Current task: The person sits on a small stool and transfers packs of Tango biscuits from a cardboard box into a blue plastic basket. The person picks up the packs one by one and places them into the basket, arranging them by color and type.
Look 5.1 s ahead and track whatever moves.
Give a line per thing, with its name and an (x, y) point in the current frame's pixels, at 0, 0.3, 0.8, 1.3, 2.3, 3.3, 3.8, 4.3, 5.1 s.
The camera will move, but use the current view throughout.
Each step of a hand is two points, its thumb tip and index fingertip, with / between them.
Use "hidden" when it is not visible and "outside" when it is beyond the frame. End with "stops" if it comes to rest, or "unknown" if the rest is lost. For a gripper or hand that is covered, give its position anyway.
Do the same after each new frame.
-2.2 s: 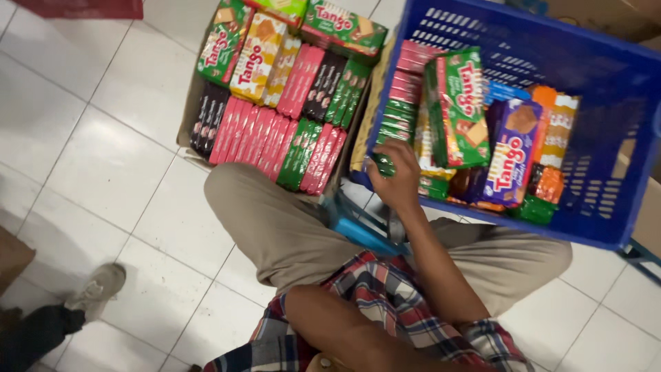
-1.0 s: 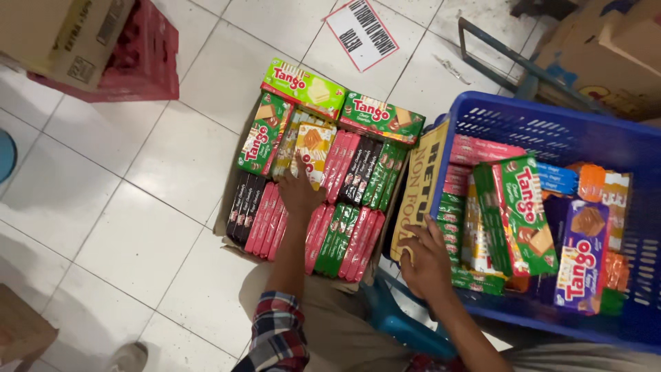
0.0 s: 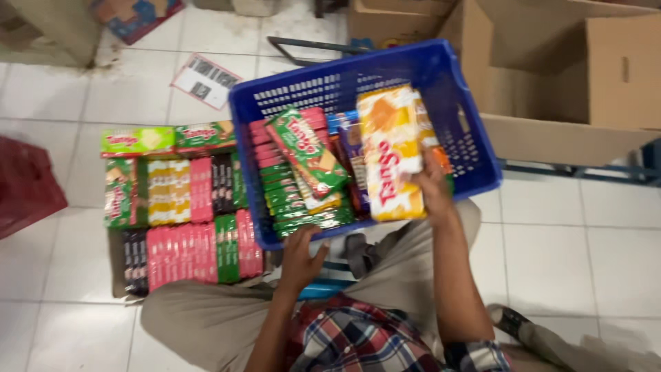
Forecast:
yellow-white Tango pack bundle: (390, 153) (432, 134) (422, 132) (426, 143) stops
green Tango pack bundle: (121, 192) (121, 192) (121, 192) (121, 192) (112, 188) (372, 172) (446, 120) (459, 130) (459, 130)
purple Tango pack bundle: (353, 160) (353, 160) (353, 160) (353, 160) (353, 160) (353, 160) (353, 160) (353, 160) (398, 129)
left hand: (325, 244)/(319, 230) (323, 238)/(320, 241) (329, 248)/(324, 233) (260, 244)/(267, 244) (139, 201)/(105, 189) (327, 245)/(317, 216) (318, 234)/(320, 227) stops
right hand: (401, 178)/(412, 143) (426, 143)/(449, 118) (421, 148)/(428, 140) (237, 223)/(232, 220) (226, 216)/(232, 208) (377, 183)/(395, 134) (438, 134)/(457, 104) (384, 159)/(397, 122) (385, 151)/(404, 111)

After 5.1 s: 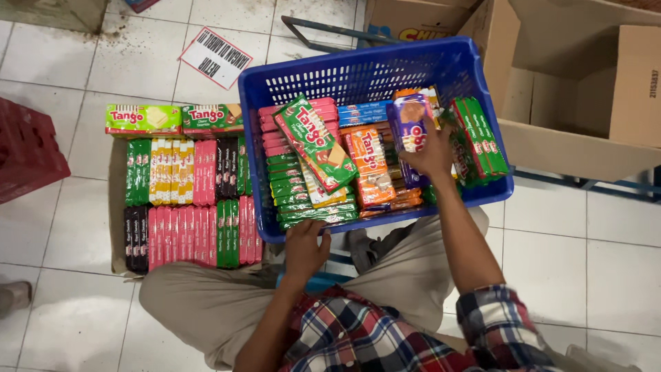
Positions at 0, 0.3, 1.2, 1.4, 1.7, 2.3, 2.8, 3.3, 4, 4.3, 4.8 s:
purple Tango pack bundle: (415, 134) (399, 122) (303, 97) (311, 94) stops
orange Tango pack bundle: (369, 167) (369, 167) (369, 167) (369, 167) (364, 162) (392, 155) (392, 158) (384, 157) (321, 155) stops
green Tango pack bundle: (316, 144) (316, 144) (316, 144) (316, 144) (316, 144) (316, 144) (303, 141) (284, 157) (285, 168) stops
purple Tango pack bundle: hidden hidden hidden hidden hidden (370, 177) (370, 177) (370, 177) (370, 177) (377, 168) (391, 135)
left hand: (326, 232)/(326, 225) (325, 231)/(328, 224) (326, 233)/(332, 225) (327, 234)/(333, 225) (327, 234)/(333, 226) (329, 231)/(323, 213) (345, 155)/(313, 126) (305, 184)/(290, 155) (320, 220)/(312, 212) (341, 220)/(336, 219) (342, 219)/(335, 224)
right hand: (400, 156)/(424, 116) (390, 142)/(404, 106) (322, 117)/(298, 98) (331, 117)/(321, 98) (352, 182)/(366, 141) (385, 179)/(408, 136) (386, 190)/(409, 150) (382, 192)/(400, 153) (333, 160)/(351, 137) (358, 169)/(386, 148) (376, 164)/(387, 127)

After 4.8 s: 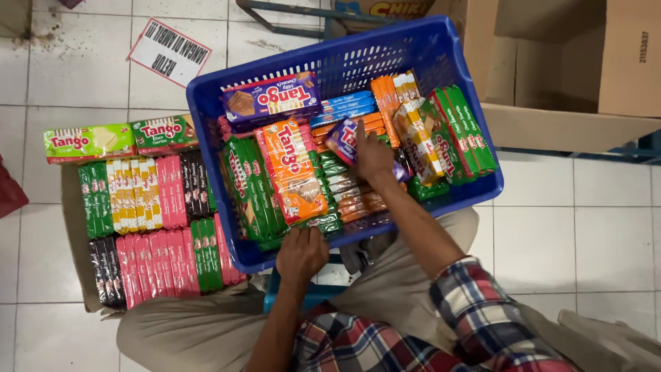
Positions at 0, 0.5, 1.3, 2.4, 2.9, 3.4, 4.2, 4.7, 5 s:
orange Tango pack bundle: (291, 170) (291, 170) (291, 170) (292, 175) (302, 175) (374, 146) (367, 190) (366, 218) (366, 218)
purple Tango pack bundle: (362, 150) (364, 163) (378, 184) (379, 215) (381, 233) stops
yellow-white Tango pack bundle: (279, 211) (279, 211) (279, 211) (279, 211) (279, 211) (279, 211) (279, 211) (287, 179) (309, 188)
left hand: (320, 236)/(314, 241) (322, 235)/(316, 238) (320, 234)/(316, 238) (322, 217)/(299, 212) (330, 188)/(289, 144) (339, 239)/(323, 225) (327, 232)/(307, 220) (329, 190)/(303, 165) (336, 199)/(305, 168)
right hand: (352, 167)/(360, 126) (354, 185)/(348, 145) (370, 200)/(353, 172) (363, 209)/(361, 192) (362, 206)/(365, 192) (371, 167)/(383, 123) (339, 197)/(332, 168) (348, 223)/(355, 212) (345, 223)/(354, 209)

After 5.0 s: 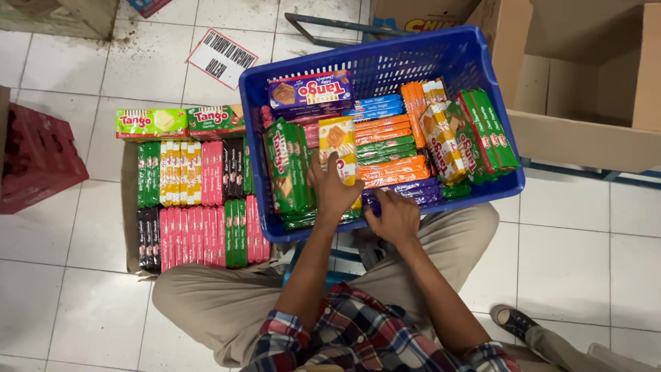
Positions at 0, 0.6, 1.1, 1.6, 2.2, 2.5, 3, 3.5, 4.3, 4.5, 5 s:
green Tango pack bundle: (288, 167) (288, 167) (288, 167) (288, 167) (288, 167) (288, 167) (288, 167) (299, 159) (380, 104) (398, 116) (383, 124)
yellow-white Tango pack bundle: (338, 157) (354, 169) (382, 128) (386, 149) (382, 151) (387, 148) stops
left hand: (360, 185)/(334, 154) (370, 183)/(335, 145) (344, 218)/(339, 199) (344, 217)/(336, 208) (344, 220)/(335, 204) (344, 219)/(335, 205) (345, 219)/(336, 206) (324, 177)/(290, 148) (350, 214)/(334, 200) stops
right hand: (366, 208)/(376, 196) (380, 200)/(382, 183) (378, 160)/(395, 128) (391, 165)/(373, 138) (372, 154)/(379, 136) (385, 144)/(403, 133) (385, 151)/(398, 138) (373, 177)/(378, 151) (393, 134)/(394, 95) (394, 130)/(371, 107) (365, 143)/(358, 120)

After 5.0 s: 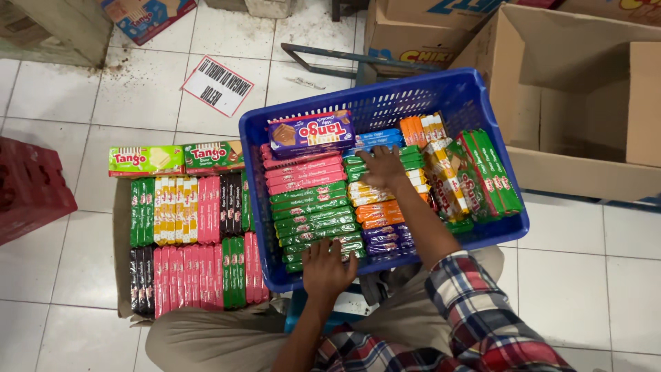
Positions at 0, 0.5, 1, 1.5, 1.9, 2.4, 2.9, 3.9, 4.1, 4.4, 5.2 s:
yellow-white Tango pack bundle: (449, 181) (449, 181) (449, 181) (449, 181) (449, 181) (449, 181) (449, 181) (449, 181) (449, 181) (449, 181) (440, 142)
green Tango pack bundle: (489, 174) (489, 174) (489, 174) (489, 174) (489, 174) (489, 174) (489, 174) (445, 184) (387, 215) (343, 212) (339, 201)
purple Tango pack bundle: (312, 133) (312, 133) (314, 137) (369, 184) (390, 132) (378, 136) stops
left hand: (353, 251)/(338, 246) (328, 183)/(324, 150) (322, 161)/(321, 120) (374, 198)/(349, 170) (352, 246)/(340, 239) (348, 248)/(341, 255) (346, 249)/(338, 258) (365, 241)/(355, 224) (393, 224)/(370, 201) (363, 218)/(325, 191) (405, 258)/(389, 246)
right hand: (365, 178)/(357, 154) (362, 239)/(366, 213) (362, 234)/(373, 224) (373, 201)/(392, 178) (391, 157)/(407, 117) (366, 148)/(350, 125) (345, 171)/(351, 147) (439, 202)/(468, 175) (407, 225)/(412, 202) (424, 211)/(437, 192) (436, 161)/(451, 135)

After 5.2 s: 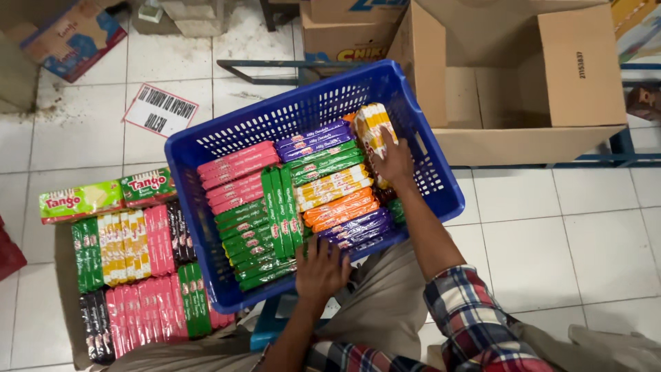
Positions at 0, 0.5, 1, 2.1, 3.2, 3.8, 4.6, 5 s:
yellow-white Tango pack bundle: (376, 136) (369, 125) (367, 128) (366, 134) stops
green Tango pack bundle: (282, 212) (282, 212) (282, 212) (336, 214) (388, 123) (387, 131) stops
left hand: (349, 257)/(335, 247) (347, 253)/(334, 244) (348, 252)/(334, 244) (341, 224)/(309, 195) (361, 250)/(344, 246) (360, 253)/(341, 251) (201, 313)/(196, 308) (188, 241)/(181, 224)
right hand: (375, 155)/(384, 128) (358, 138)/(368, 117) (348, 140)/(356, 122) (346, 222)/(357, 189) (362, 132)/(374, 110) (355, 170)/(357, 159) (199, 311)/(215, 276) (200, 306)/(207, 259)

